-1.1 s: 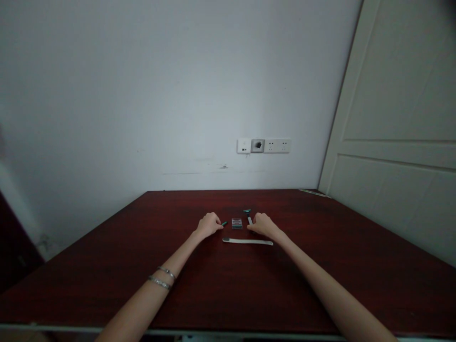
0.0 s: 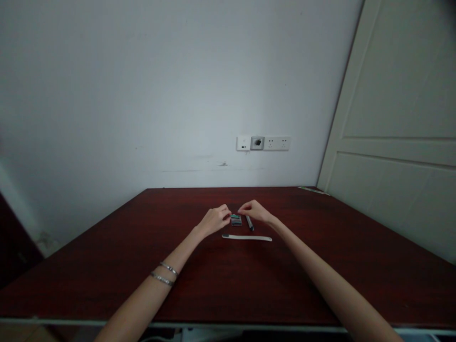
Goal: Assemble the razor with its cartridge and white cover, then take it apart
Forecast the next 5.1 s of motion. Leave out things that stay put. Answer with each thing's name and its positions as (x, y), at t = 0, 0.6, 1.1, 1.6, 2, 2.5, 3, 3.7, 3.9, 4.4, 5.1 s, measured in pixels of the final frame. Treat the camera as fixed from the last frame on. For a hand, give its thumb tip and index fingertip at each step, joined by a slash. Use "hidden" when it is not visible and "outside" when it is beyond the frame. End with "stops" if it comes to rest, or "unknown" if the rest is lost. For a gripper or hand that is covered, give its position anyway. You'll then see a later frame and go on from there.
white toothbrush with dark bristles: (247, 237) (247, 237) (247, 237) (247, 237) (247, 237) (247, 237) (247, 237) (247, 237) (249, 238) (306, 213) (319, 220)
clear plastic cartridge case: (237, 221) (237, 221) (237, 220) (237, 221) (236, 222) (237, 221) (235, 220) (235, 219) (235, 219) (251, 209) (300, 217)
left hand: (229, 218)/(231, 217) (230, 222)/(232, 212) (235, 226)/(236, 212) (236, 225)/(236, 214) (236, 225)/(236, 215) (236, 226)/(236, 215) (233, 226)/(233, 211) (233, 224)/(235, 215) (234, 225)/(236, 218) (252, 215)/(248, 200) (302, 222)/(292, 206)
right hand: (240, 212)/(239, 215) (239, 213)/(238, 217) (240, 216)/(237, 219) (238, 217)/(236, 219) (238, 217)/(236, 219) (239, 216)/(236, 218) (251, 217)/(248, 219) (258, 239)/(253, 237) (259, 241)/(255, 240) (309, 218)/(306, 220) (317, 225)/(316, 227)

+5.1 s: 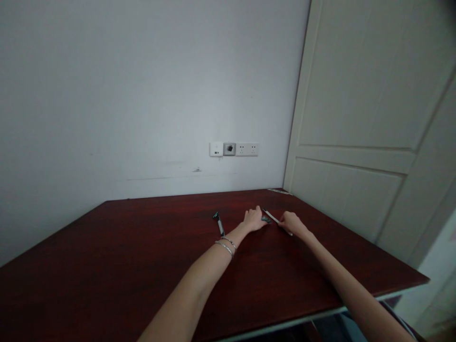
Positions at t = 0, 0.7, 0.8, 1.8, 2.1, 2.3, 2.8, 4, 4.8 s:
grey and black razor handle: (220, 226) (220, 226) (220, 226) (227, 217) (249, 218) (253, 220) (252, 222) (255, 226) (255, 226)
white toothbrush with dark bristles: (276, 221) (272, 220) (263, 224) stops
teal razor cartridge: (216, 215) (216, 215) (216, 215) (226, 210) (248, 211) stops
left hand: (268, 224)/(260, 209) (259, 223)/(252, 208) (248, 213)/(244, 203) (190, 218)/(196, 216) (190, 219)/(196, 217) (191, 220)/(196, 218) (191, 221)/(196, 218) (188, 225)/(191, 220) (189, 224)/(191, 220)
right hand: (281, 225)/(281, 227) (271, 220)/(276, 222) (257, 221)/(261, 222) (230, 221)/(230, 222) (252, 223)/(253, 226) (256, 225)/(256, 228) (253, 222)/(257, 226) (218, 222)/(218, 217) (218, 223)/(218, 221)

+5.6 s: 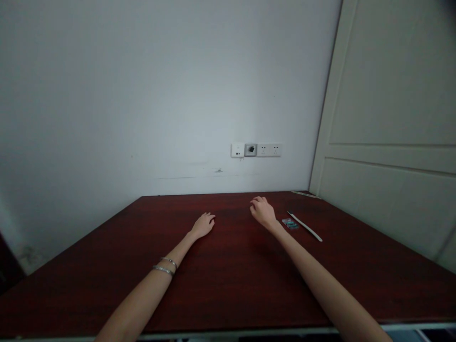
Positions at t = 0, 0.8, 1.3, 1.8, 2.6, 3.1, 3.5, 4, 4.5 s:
grey and black razor handle: (279, 226) (279, 226) (279, 226) (279, 226) (279, 226) (279, 224) (278, 222) (277, 223) (265, 212)
white toothbrush with dark bristles: (306, 226) (303, 224) (302, 219) (251, 202) (234, 214) (232, 230) (232, 234) (231, 234) (230, 230)
teal razor cartridge: (272, 215) (272, 215) (272, 215) (272, 215) (272, 215) (272, 215) (272, 215) (272, 214) (259, 202)
left hand: (214, 220)/(215, 216) (213, 220)/(215, 216) (213, 220)/(214, 215) (236, 200)/(237, 206) (235, 210)/(234, 213) (233, 221)/(232, 223) (233, 228)/(232, 229) (230, 227)/(229, 230) (234, 209)/(232, 216)
right hand: (254, 206)/(251, 204) (301, 225)/(304, 228) (300, 219)/(299, 221) (252, 205)/(251, 207) (232, 217)/(235, 218) (261, 216)/(265, 218) (278, 222)/(281, 224) (278, 226)/(279, 227) (265, 216)/(266, 219)

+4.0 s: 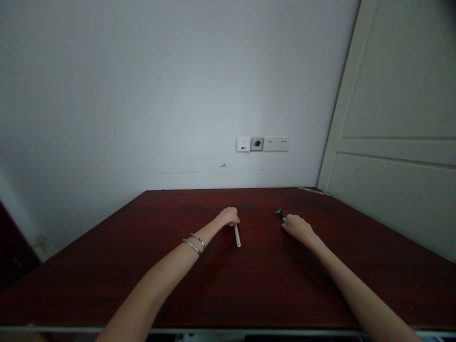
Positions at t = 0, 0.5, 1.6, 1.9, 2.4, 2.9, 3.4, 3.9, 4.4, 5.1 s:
grey and black razor handle: (284, 220) (271, 209) (223, 219) (221, 226) stops
clear plastic cartridge case: (300, 222) (300, 222) (300, 222) (300, 222) (297, 221) (296, 220) (251, 215) (246, 223) stops
teal razor cartridge: (279, 211) (266, 198) (222, 203) (221, 213) (224, 214) stops
left hand: (235, 223)/(234, 226) (240, 205)/(238, 212) (225, 214)/(223, 217) (223, 224)/(219, 225) (226, 224)/(220, 225) (227, 220)/(218, 223) (218, 209)/(216, 214) (214, 205)/(214, 212) stops
right hand: (285, 224)/(286, 224) (272, 213)/(273, 216) (266, 203)/(267, 198) (289, 216)/(290, 205) (302, 224)/(295, 210) (300, 224)/(295, 210) (255, 220)/(251, 205) (248, 229)/(244, 214) (249, 230)/(246, 216) (253, 220)/(251, 212)

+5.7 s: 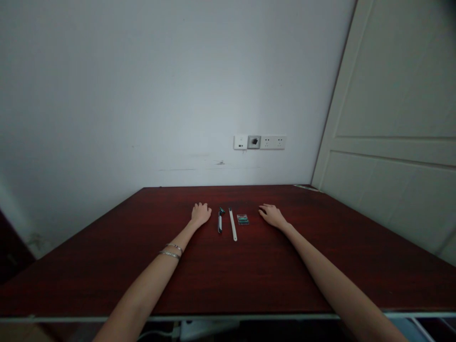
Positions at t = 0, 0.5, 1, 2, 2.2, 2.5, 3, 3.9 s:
grey and black razor handle: (220, 222) (220, 222) (220, 224) (230, 198) (230, 199) (238, 200) (233, 209) (235, 213)
teal razor cartridge: (222, 211) (222, 211) (222, 210) (232, 186) (232, 186) (236, 184) (228, 195) (228, 200)
left hand: (209, 208)/(207, 207) (213, 202)/(211, 205) (223, 223)/(221, 219) (231, 198)/(228, 205) (232, 201)/(230, 209) (226, 192)/(225, 201) (222, 187)/(233, 191) (226, 192)/(237, 196)
right hand: (259, 211)/(258, 207) (260, 211)/(259, 207) (260, 211)/(258, 207) (232, 193)/(227, 196) (231, 194)/(228, 195) (235, 193)/(236, 195) (229, 198)/(232, 204) (230, 200)/(232, 210)

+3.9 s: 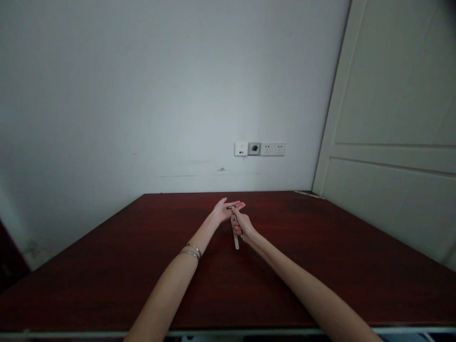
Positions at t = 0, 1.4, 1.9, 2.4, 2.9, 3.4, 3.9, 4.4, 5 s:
grey and black razor handle: (237, 220) (240, 209) (243, 208) (244, 207) (246, 205) (236, 209) (234, 211) stops
teal razor cartridge: (230, 207) hidden (222, 220) (223, 221) (223, 223) hidden hidden hidden hidden
left hand: (228, 199)/(239, 203) (226, 203)/(227, 201) (224, 226)/(226, 212) (224, 227)/(225, 210) (231, 212)/(231, 211) (240, 215)/(240, 211) (237, 214)/(238, 216) (236, 214)/(236, 217) (234, 213)/(234, 217)
right hand: (232, 208)/(233, 218) (238, 195)/(236, 208) (241, 196)/(238, 206) (244, 198)/(238, 205) (245, 196)/(241, 196) (234, 205)/(235, 203) (249, 212)/(246, 207) (246, 226)/(243, 226) (246, 226)/(244, 227)

